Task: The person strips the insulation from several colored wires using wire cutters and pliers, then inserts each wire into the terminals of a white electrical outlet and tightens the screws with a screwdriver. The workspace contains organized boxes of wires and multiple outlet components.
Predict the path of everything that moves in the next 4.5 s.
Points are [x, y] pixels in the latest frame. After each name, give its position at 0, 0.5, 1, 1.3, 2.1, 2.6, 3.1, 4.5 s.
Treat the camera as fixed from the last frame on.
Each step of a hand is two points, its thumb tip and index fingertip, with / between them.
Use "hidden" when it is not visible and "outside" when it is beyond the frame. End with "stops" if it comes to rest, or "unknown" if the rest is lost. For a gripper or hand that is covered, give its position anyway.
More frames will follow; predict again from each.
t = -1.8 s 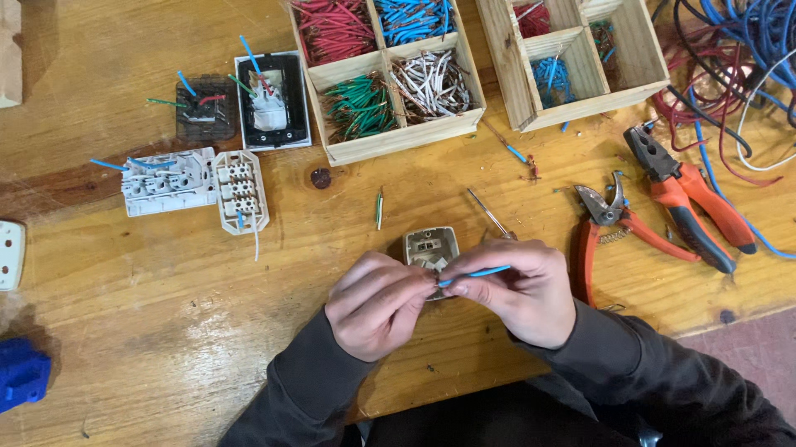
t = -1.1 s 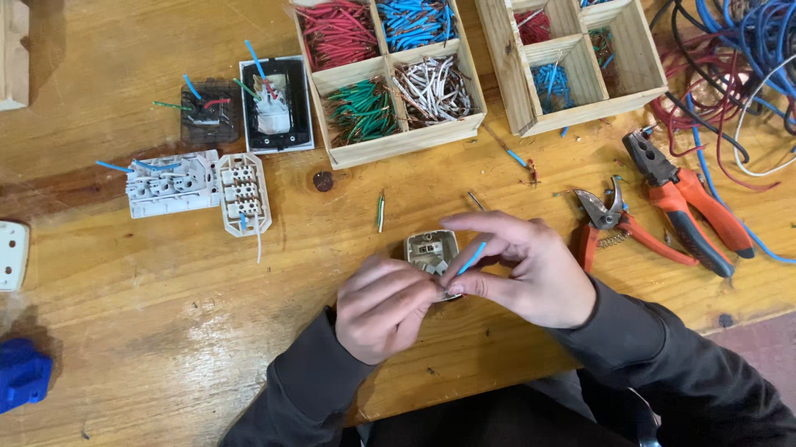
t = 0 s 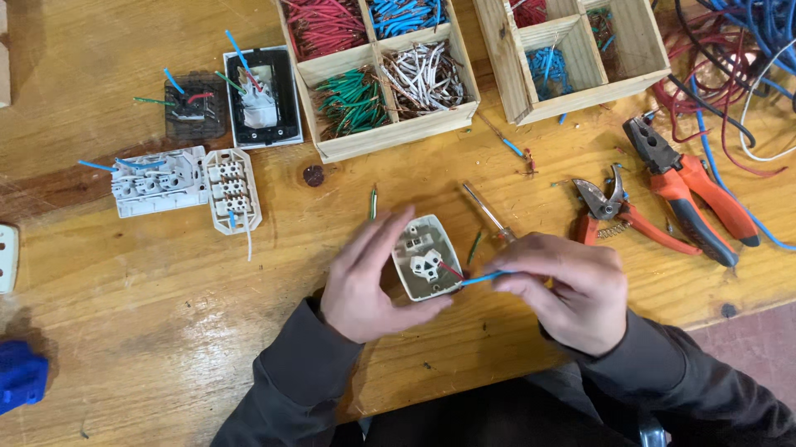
short blue wire: [486, 278] [468, 293] [464, 288] [460, 285] [452, 287] [455, 284] [447, 284] [447, 281]
orange-handled tester screwdriver: [504, 231] [504, 231] [504, 231] [504, 231] [504, 231] [504, 231] [504, 231] [504, 285]
left hand: [449, 302]/[410, 207] [450, 308]/[422, 222] [452, 309]/[422, 225] [451, 309]/[421, 225] [449, 283]/[403, 227] [450, 280]/[400, 229] [443, 299]/[402, 235] [426, 263]/[410, 233]
right hand: [493, 277]/[488, 268] [481, 303]/[473, 283] [475, 296]/[465, 277] [473, 291]/[464, 275] [463, 314]/[452, 294] [460, 310]/[461, 300] [451, 292]/[457, 282] [525, 290]/[507, 276]

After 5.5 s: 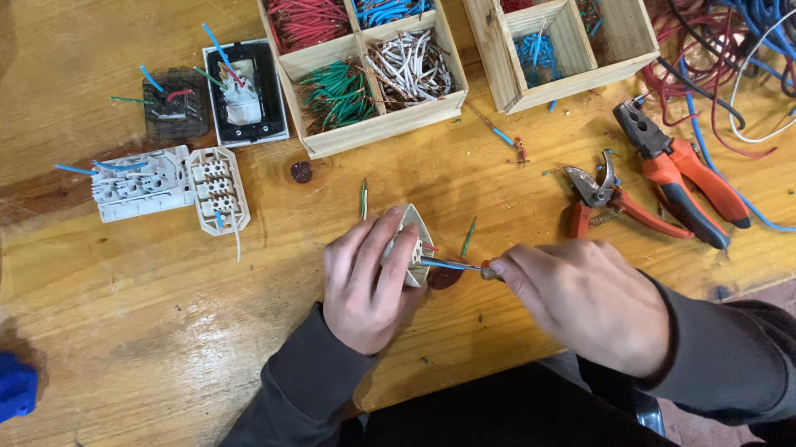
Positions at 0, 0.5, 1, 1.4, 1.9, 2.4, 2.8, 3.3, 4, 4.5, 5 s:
white square outlet box: [412, 246] [417, 248] [411, 250] [401, 245] [403, 242] [401, 243] [400, 244] [400, 239] [395, 249] [400, 243] [396, 239]
short blue wire: [443, 264] [447, 261] [441, 258] [427, 254] [435, 255] [434, 254] [424, 259] [441, 257] [449, 269] [445, 255] [430, 241]
orange-handled tester screwdriver: [491, 271] [484, 268] [475, 260] [455, 258] [459, 250] [457, 251] [437, 252] [462, 244] [528, 215] [493, 283] [463, 267]
left hand: [432, 275]/[416, 230] [449, 281]/[410, 222] [442, 267]/[397, 221] [414, 257]/[384, 212] [420, 263]/[385, 213] [415, 260]/[387, 213] [418, 257]/[384, 214] [421, 264]/[381, 202] [426, 270]/[358, 219] [424, 262]/[369, 217] [414, 265]/[378, 222]
right hand: [499, 274]/[524, 278] [484, 281]/[520, 282] [472, 270]/[484, 259] [455, 285]/[472, 265] [469, 256]/[478, 239] [470, 242]/[486, 246] [467, 243]/[434, 238] [465, 248]/[479, 247] [534, 225]/[531, 204] [500, 298]/[491, 270] [457, 283]/[496, 281]

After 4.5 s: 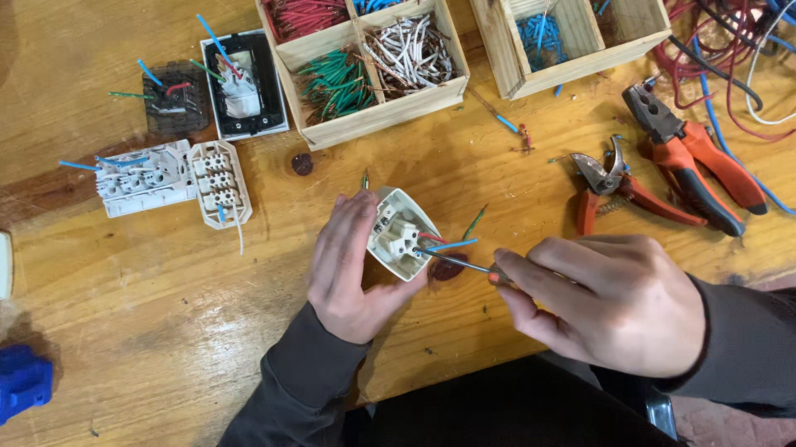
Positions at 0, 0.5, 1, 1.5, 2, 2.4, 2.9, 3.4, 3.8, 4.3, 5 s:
white square outlet box: [403, 235] [399, 230] [394, 232] [399, 236] [370, 223] [387, 249] [400, 242] [404, 248] stops
short blue wire: [449, 246] [432, 233] [433, 238] [431, 246] [422, 235] [444, 272] [431, 264] [432, 269] [434, 269] [433, 270] [446, 265]
orange-handled tester screwdriver: [498, 274] [467, 259] [455, 251] [443, 255] [485, 229] [505, 197] stops
left hand: [429, 254]/[371, 209] [418, 256]/[380, 214] [413, 257]/[371, 214] [416, 262]/[381, 216] [401, 241]/[321, 191] [428, 271]/[329, 218] [433, 267]/[355, 207] [433, 275]/[358, 196] [434, 268]/[357, 198] [444, 276]/[356, 200] [429, 298]/[365, 199]
right hand: [505, 290]/[496, 261] [462, 274]/[502, 272] [463, 291]/[465, 257] [453, 268]/[482, 256] [507, 224]/[495, 224] [501, 213]/[508, 194] [452, 274]/[446, 257] [447, 271]/[454, 273] [445, 278]/[470, 285] [453, 273]/[458, 270] [459, 280]/[463, 267]

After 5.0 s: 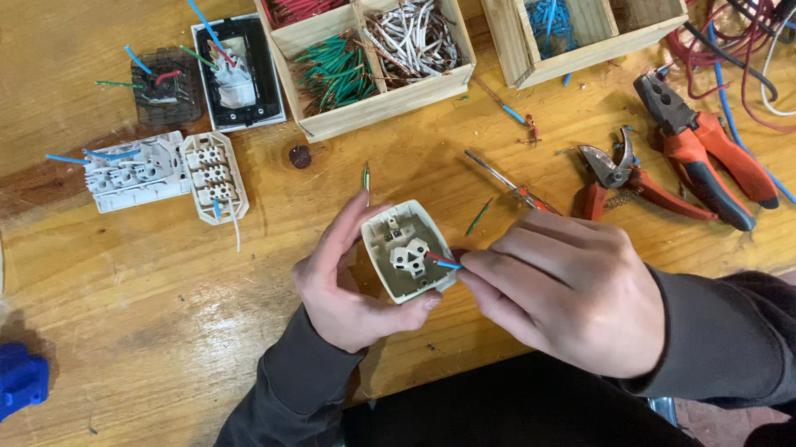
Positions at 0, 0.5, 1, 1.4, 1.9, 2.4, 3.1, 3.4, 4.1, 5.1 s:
white square outlet box: [409, 251] [416, 258] [405, 253] [409, 253] [405, 235] [397, 240] [391, 242] [393, 242] [400, 231] [415, 226]
short blue wire: [453, 266] [459, 257] [463, 239] [483, 241] stops
orange-handled tester screwdriver: [519, 192] [519, 192] [519, 192] [509, 185] [503, 276] [492, 283] [485, 280] [490, 274] [530, 267] [504, 246]
left hand: [432, 296]/[365, 193] [436, 303]/[393, 210] [424, 303]/[393, 220] [432, 298]/[397, 223] [444, 262]/[399, 227] [436, 262]/[388, 240] [429, 262]/[387, 246] [431, 261]/[387, 243] [437, 250]/[395, 229] [444, 249]/[407, 204]
right hand: [465, 280]/[469, 265] [467, 268]/[471, 253] [465, 241]/[477, 235] [513, 201]/[514, 179] [526, 305]/[482, 264] [500, 302]/[466, 275] [486, 304]/[449, 280] [479, 300]/[454, 276] [505, 292]/[483, 268] [487, 248]/[479, 272]

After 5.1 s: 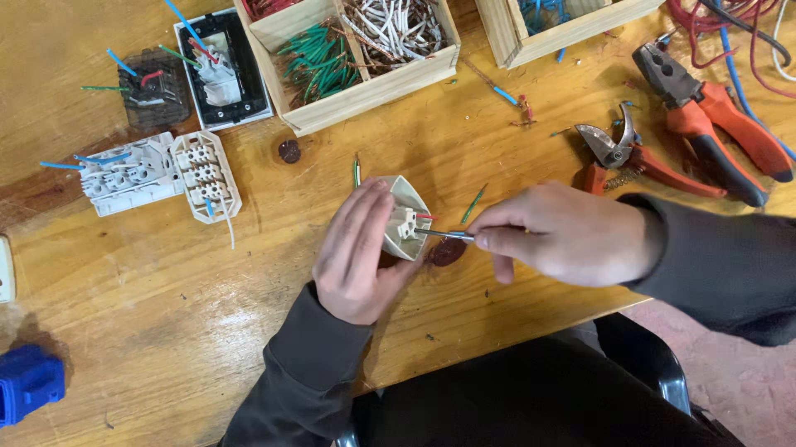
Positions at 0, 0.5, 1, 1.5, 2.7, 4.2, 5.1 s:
white square outlet box: [400, 219] [403, 220] [394, 216] [395, 217] [388, 234] stops
orange-handled tester screwdriver: [478, 237] [454, 237] [431, 224] [455, 227] [476, 222] [400, 189] [374, 169]
left hand: [432, 240]/[390, 196] [424, 237]/[389, 200] [417, 228]/[371, 189] [422, 230]/[371, 188] [407, 285]/[359, 175] [417, 280]/[365, 180] [411, 280]/[361, 180]
right hand: [478, 237]/[472, 262] [494, 256]/[482, 249] [466, 213]/[426, 199] [449, 261]/[481, 243] [513, 201]/[476, 193] [378, 201]/[354, 145] [375, 139]/[344, 83]

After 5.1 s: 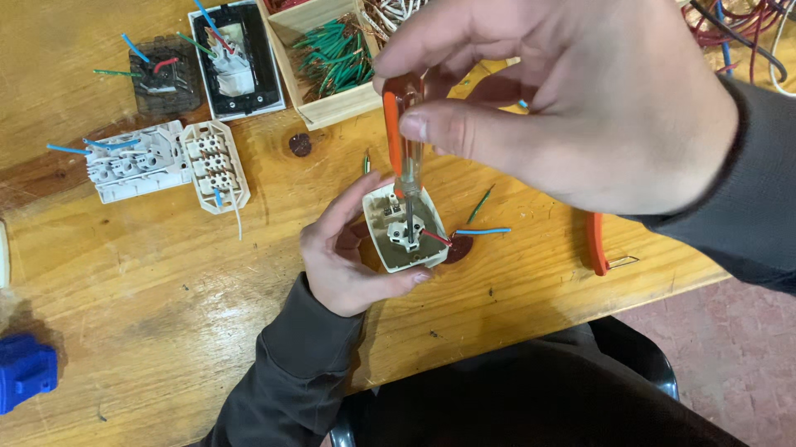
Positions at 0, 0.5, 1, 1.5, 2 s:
white square outlet box: [404, 227] [405, 227] [407, 226] [398, 227] [372, 209]
orange-handled tester screwdriver: [405, 155] [404, 144] [401, 142] [468, 64] [500, 160]
left hand: [423, 273]/[376, 172] [427, 273]/[382, 173] [425, 272]/[380, 174] [403, 251]/[387, 176] [414, 248]/[363, 177]
right hand: [408, 126]/[382, 69] [397, 106]/[388, 59] [410, 91]/[386, 61] [503, 90]/[519, 66] [534, 178]/[533, 170]

